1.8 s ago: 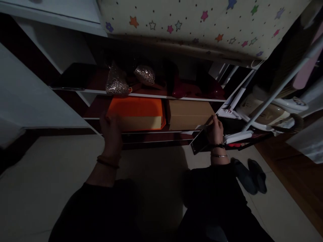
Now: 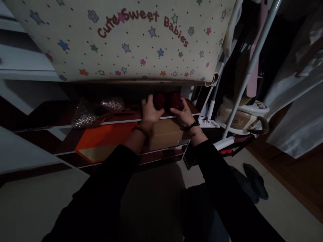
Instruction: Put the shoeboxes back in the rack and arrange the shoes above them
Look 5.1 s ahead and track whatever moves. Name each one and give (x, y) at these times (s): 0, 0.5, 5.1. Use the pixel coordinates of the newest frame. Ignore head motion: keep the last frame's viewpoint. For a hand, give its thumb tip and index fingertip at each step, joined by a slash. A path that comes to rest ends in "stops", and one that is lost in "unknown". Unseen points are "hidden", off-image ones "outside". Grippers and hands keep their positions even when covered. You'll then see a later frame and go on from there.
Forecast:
glittery high-heeled shoe: (114, 105) (114, 105) (127, 103)
right hand: (170, 109)/(177, 95) (171, 109)/(174, 96) (119, 115)/(129, 96)

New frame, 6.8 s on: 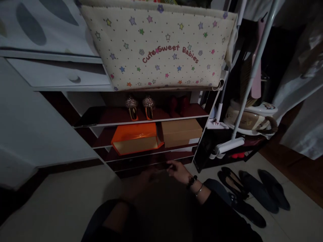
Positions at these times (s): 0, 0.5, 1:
right hand: (167, 172)/(165, 164) (169, 143)/(174, 118) (171, 168)/(181, 119)

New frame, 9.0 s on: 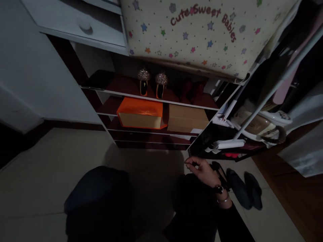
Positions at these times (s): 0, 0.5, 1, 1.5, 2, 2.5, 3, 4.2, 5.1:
right hand: (187, 163)/(185, 164) (179, 149)/(178, 151) (197, 124)/(196, 125) (207, 124)/(207, 124) (212, 123)/(211, 124) (200, 126)/(199, 127) (178, 133)/(176, 135) (177, 133)/(175, 129) (180, 136)/(178, 130)

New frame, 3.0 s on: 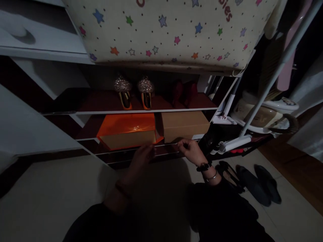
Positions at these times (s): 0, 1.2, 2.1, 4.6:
orange shoebox: (128, 131) (128, 131) (128, 131) (107, 138)
left hand: (155, 145)/(153, 147) (146, 146)/(143, 144) (146, 148)/(144, 143) (116, 159)/(114, 159)
right hand: (179, 145)/(177, 148) (178, 145)/(175, 140) (181, 146)/(179, 140) (188, 147)/(185, 136)

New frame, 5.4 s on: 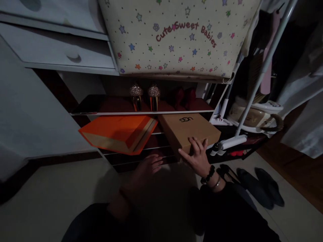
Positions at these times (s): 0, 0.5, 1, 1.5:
brown cardboard shoebox: (189, 132) (191, 145) (198, 161) (198, 154)
left hand: (155, 159)/(156, 156) (161, 148)/(172, 149) (157, 150)/(161, 149) (157, 150)/(162, 147)
right hand: (183, 156)/(177, 149) (191, 184)/(192, 182) (231, 177)/(226, 169) (227, 173)/(220, 168)

